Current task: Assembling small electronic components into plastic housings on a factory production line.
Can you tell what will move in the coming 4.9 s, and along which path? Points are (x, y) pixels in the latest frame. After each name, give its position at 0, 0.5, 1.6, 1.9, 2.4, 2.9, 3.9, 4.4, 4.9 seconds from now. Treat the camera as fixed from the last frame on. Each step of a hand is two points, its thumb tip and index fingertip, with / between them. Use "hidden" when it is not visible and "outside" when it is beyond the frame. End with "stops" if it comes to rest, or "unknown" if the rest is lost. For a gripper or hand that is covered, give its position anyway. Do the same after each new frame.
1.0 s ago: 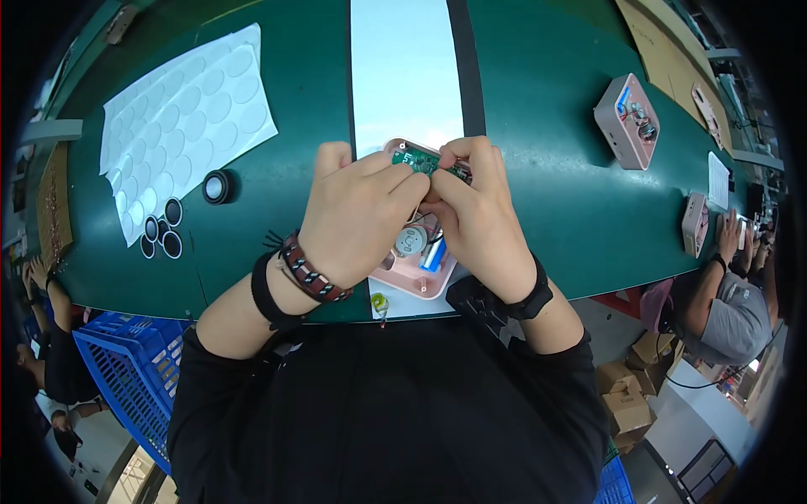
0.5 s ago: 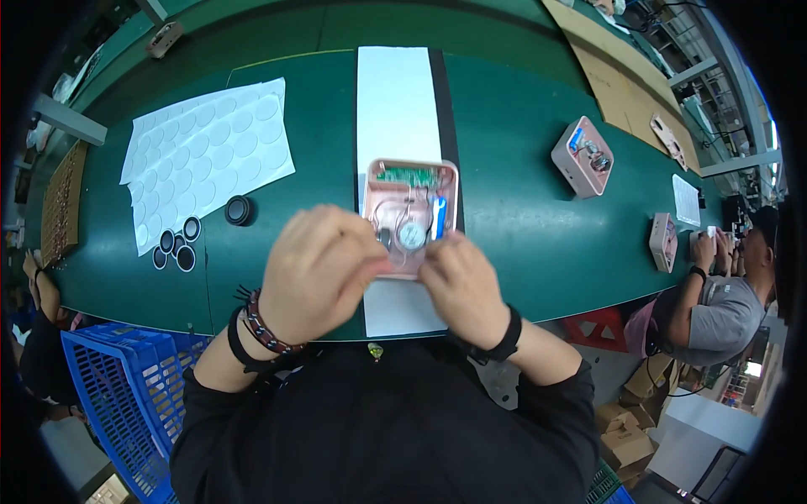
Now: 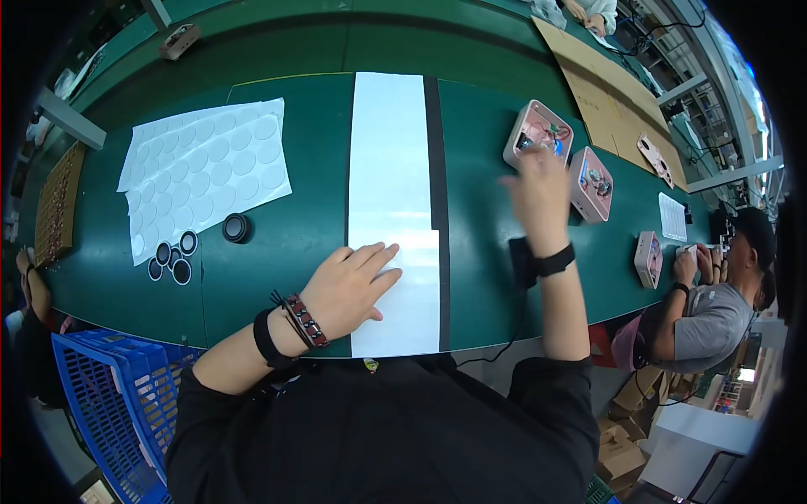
pink housing with electronics: (180, 40) (180, 40) (180, 40) (233, 9) (313, 13) (369, 245) (368, 239) (372, 243) (376, 246)
small black tape strip: (435, 212) (434, 207) (417, 246) (433, 145) (416, 168) (392, 199) (383, 213) (386, 238) (386, 257)
left hand: (377, 313)/(398, 271) (375, 318)/(395, 277) (396, 240)/(395, 225) (263, 27)/(257, 14) (297, 53)/(305, 37) (372, 309)/(375, 301) (370, 273)/(364, 267) stops
right hand: (497, 185)/(506, 168) (436, 230)/(437, 220) (421, 247)/(422, 235) (433, 191)/(435, 154) (438, 186)/(449, 150) (404, 261)/(397, 204) (401, 267)/(389, 221) (390, 264)/(395, 256) (387, 262)/(394, 250)

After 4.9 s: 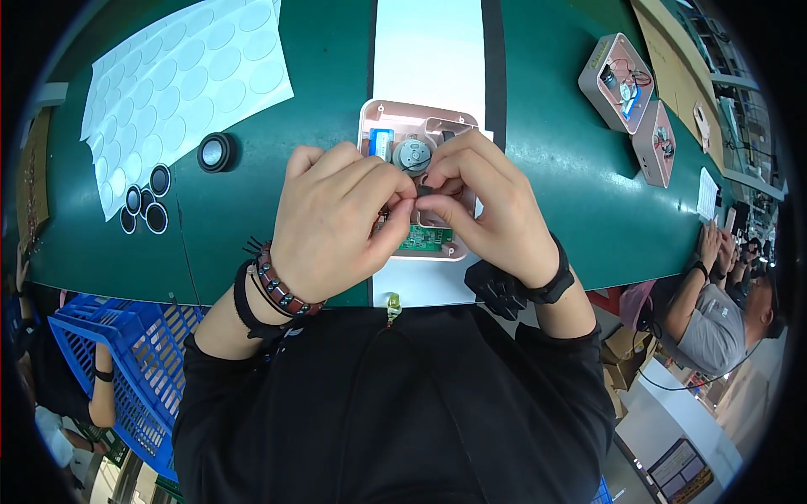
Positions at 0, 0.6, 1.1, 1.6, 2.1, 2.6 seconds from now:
small black tape strip: (422, 186) (427, 205) (432, 215) (432, 208) stops
left hand: (400, 204)/(395, 203) (410, 205)/(404, 198) (410, 212)/(412, 208) (409, 205)/(411, 207) (411, 205)/(407, 209) (415, 205)/(407, 212)
right hand: (426, 195)/(437, 181) (442, 219)/(439, 209) (439, 218)/(447, 217) (428, 215)/(447, 203) (424, 214)/(439, 195) (419, 213)/(438, 199)

